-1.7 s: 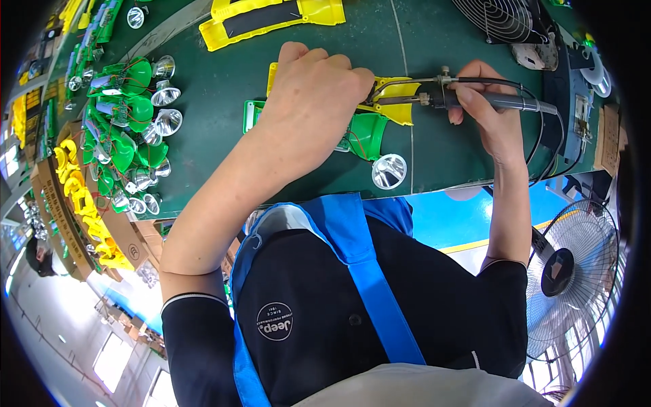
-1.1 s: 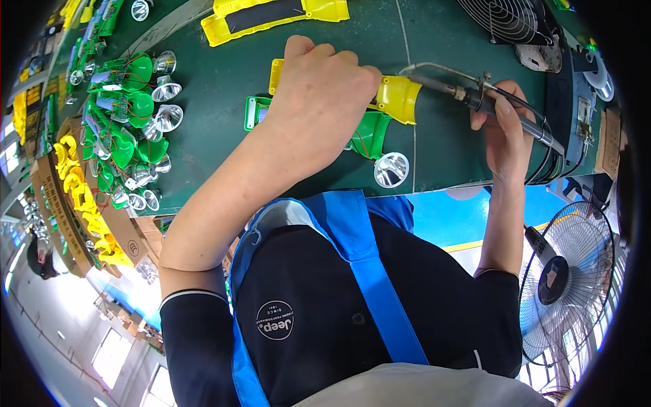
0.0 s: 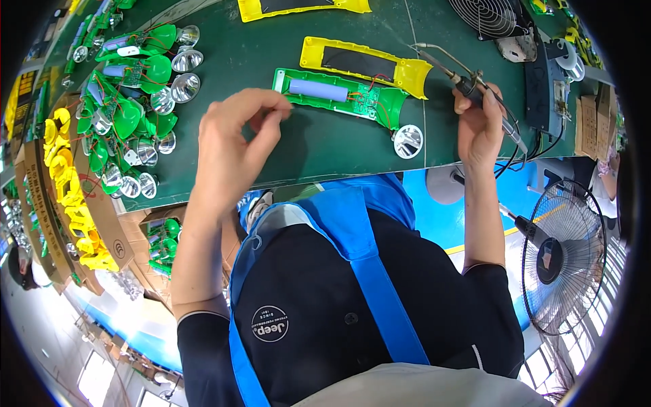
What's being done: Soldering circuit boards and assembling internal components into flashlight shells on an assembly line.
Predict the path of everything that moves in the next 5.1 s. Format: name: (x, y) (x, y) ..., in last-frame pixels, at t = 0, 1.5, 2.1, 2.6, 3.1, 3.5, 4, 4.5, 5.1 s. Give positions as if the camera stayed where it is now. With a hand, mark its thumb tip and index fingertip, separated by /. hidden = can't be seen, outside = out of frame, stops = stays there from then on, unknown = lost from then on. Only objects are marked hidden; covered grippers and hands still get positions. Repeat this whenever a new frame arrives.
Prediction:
soldering iron with solder feed tube: (472, 91) (449, 107) (460, 102) (494, 62) outside (482, 26) (501, 73) (459, 71) (537, 105)
yellow flashlight shell with solar panel: (364, 65) (364, 65) (364, 65) (369, 66) (338, 92) outside hidden hidden hidden
green flashlight shell with battery, circuit board and reflector: (341, 98) (354, 102) (354, 103) (339, 99) (343, 118) outside outside hidden hidden
yellow flashlight shell with solar panel: hidden hidden hidden outside outside outside (410, 30) (392, 69) (375, 57)
green flashlight shell with battery, circuit board and reflector: hidden hidden hidden hidden outside outside outside outside (336, 89)
left hand: (275, 116)/(284, 102) (342, 111)/(345, 107) (341, 109)/(344, 105) (343, 61)/(341, 41) (296, 135)/(301, 102) outside outside unknown
right hand: (492, 95)/(476, 85) (448, 96)/(446, 96) (473, 93)/(456, 91) (513, 81)/(497, 57) outside (498, 49)/(497, 32) (508, 92)/(506, 77) (452, 81)/(461, 66) (520, 127)/(550, 109)

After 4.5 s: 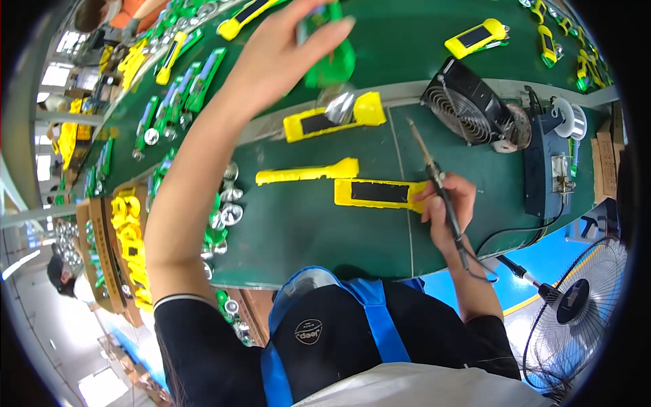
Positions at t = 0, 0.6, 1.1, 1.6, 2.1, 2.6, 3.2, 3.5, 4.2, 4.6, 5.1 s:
soldering iron with solder feed tube: (440, 186) (493, 223) (435, 242) (419, 242) (419, 242) (429, 234) (444, 207) (410, 204) (425, 195) (419, 198) (433, 196)
yellow flashlight shell with solar panel: (384, 193) (363, 194) (363, 194) (363, 194) (363, 194) (363, 194) (363, 194) (369, 193) (377, 199) stops
green flashlight shell with battery, circuit board and reflector: (328, 43) (336, 221) (342, 224) (336, 224) (336, 224) (336, 225) (327, 235) stops
left hand: (345, 42)/(337, 12) (349, 254)/(344, 209) (343, 221)/(342, 212) (338, 227)/(338, 224) (338, 227)/(337, 224) (339, 229)/(337, 227) (379, 228)/(380, 219) (355, 214)/(353, 210) (341, 199)/(340, 197) stops
right hand: (433, 198)/(444, 180) (477, 244)/(505, 225) (440, 238)/(436, 229) (421, 239)/(424, 231) (419, 243)/(425, 232) (435, 235)/(436, 223) (446, 221)/(456, 198) (402, 209)/(414, 188) (421, 188)/(422, 186) (412, 192)/(413, 188) (436, 191)/(434, 183)

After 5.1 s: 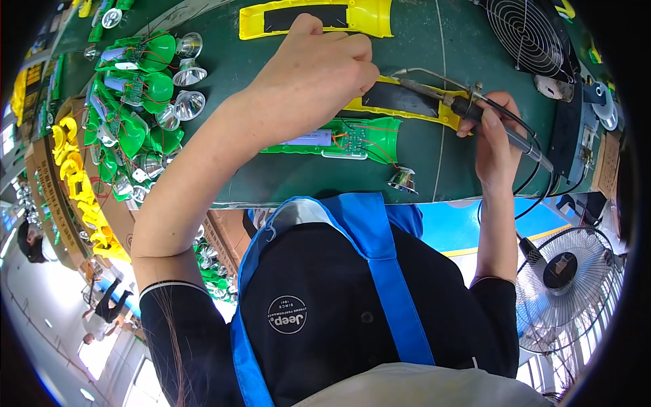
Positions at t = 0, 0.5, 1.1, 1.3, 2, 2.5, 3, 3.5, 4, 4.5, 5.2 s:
soldering iron with solder feed tube: (477, 115) (480, 117) (482, 113) (489, 108) (507, 122) (495, 123) (505, 129) (504, 131) (503, 128) (494, 152) (469, 154)
yellow flashlight shell with solar panel: (401, 100) (401, 97) (403, 97) (407, 96) (384, 102) (384, 104) (384, 104) (386, 102) stops
green flashlight shell with battery, circuit board and reflector: (332, 138) (332, 138) (332, 138) (332, 138) (332, 138) (332, 138) (332, 138) (332, 138) (332, 138) (367, 138) (367, 143)
left hand: (350, 88)/(351, 88) (353, 86)/(353, 86) (360, 104)/(360, 100) (371, 130)/(382, 125) (392, 111)/(398, 106) (400, 107)/(394, 109) (391, 112)/(396, 107) (391, 111)/(398, 105) (290, 167)/(292, 150) (356, 156)/(365, 154) (354, 151)/(357, 150)
right hand: (487, 112)/(478, 101) (495, 127)/(485, 108) (495, 124)/(488, 106) (501, 121)/(499, 101) (519, 116)/(505, 110) (491, 114)/(485, 110) (513, 123)/(499, 115) (522, 134)/(507, 122) (520, 136)/(504, 122) (505, 148)/(490, 139) (474, 147)/(467, 138)

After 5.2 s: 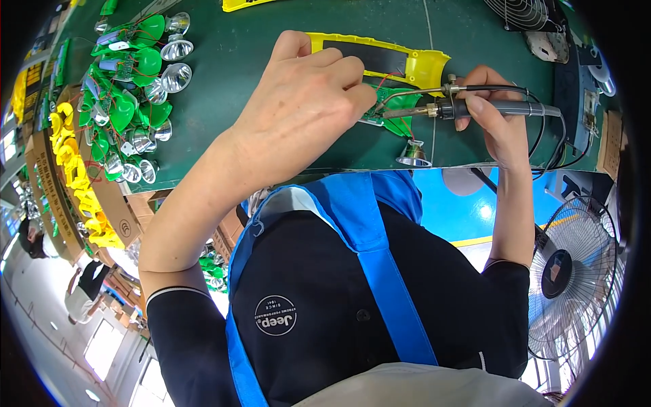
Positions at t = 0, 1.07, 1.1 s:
soldering iron with solder feed tube: (466, 109) (474, 102) (479, 101)
right hand: (470, 98)/(463, 95) (485, 92)/(472, 86) (489, 90)/(475, 83)

